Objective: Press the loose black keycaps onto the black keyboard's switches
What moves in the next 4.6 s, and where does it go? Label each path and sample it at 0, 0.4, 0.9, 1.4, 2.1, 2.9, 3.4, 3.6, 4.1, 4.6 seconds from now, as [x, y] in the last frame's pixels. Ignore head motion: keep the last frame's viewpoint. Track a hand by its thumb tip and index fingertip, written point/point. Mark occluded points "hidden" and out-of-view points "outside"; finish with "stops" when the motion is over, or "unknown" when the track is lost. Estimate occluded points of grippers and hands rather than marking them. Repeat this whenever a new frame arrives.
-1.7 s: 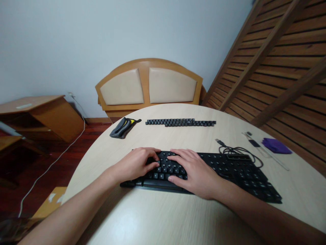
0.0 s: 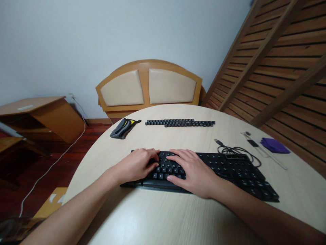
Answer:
black keycap: [166, 125] [166, 125] [166, 125] [162, 132] [155, 145] [161, 158] [163, 162] stops
left hand: [157, 163]/[160, 163] [157, 152]/[159, 153] [161, 133]/[162, 127] unknown

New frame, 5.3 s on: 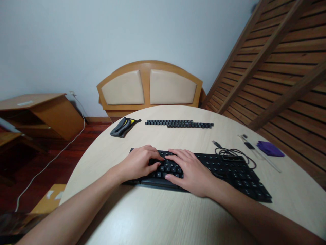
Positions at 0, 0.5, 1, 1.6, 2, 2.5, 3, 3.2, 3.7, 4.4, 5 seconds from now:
black keyboard: [194, 173] [194, 173] [194, 173] [194, 173] [194, 173] [194, 173] [194, 173] [194, 173] [198, 182] [198, 185] [197, 184]
left hand: [159, 164]/[164, 162] [160, 163]/[163, 162] [161, 163]/[162, 162] [162, 163]/[162, 162] [161, 163]/[162, 163] [161, 163]/[162, 165] [162, 163]/[163, 165] [160, 165]/[162, 163] [158, 200]/[167, 157] [160, 205]/[167, 159] [160, 204]/[167, 158]
right hand: [167, 176]/[165, 158] [166, 176]/[166, 159] [167, 176]/[165, 158] [166, 176]/[166, 158] [166, 176]/[166, 158] [167, 177]/[165, 159] [167, 177]/[165, 159] [167, 176]/[165, 159] [169, 178]/[169, 166] [166, 172]/[165, 171] [167, 172]/[165, 172]

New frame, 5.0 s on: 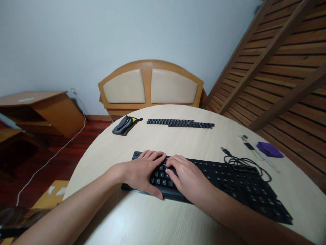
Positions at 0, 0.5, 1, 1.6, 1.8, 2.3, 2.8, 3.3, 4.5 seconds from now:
black keycap: [170, 125] [170, 125] [170, 125] [170, 125] [170, 125] [169, 125] [169, 126] [171, 137] [175, 162]
right hand: [169, 170]/[167, 170] [168, 171]/[166, 169] [168, 170]/[167, 170] [171, 157]/[170, 156] [174, 139]/[171, 136] [169, 132]/[168, 125] [170, 132]/[167, 126] [172, 138]/[168, 137] [182, 189]/[179, 160]

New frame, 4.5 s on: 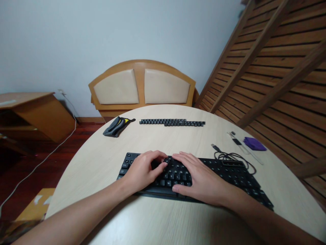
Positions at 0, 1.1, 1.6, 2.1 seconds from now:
left hand: [166, 164]/[167, 159] [164, 160]/[164, 159] [162, 165]/[165, 162] [160, 168]/[165, 165]
right hand: [173, 186]/[171, 158] [172, 200]/[166, 158] stops

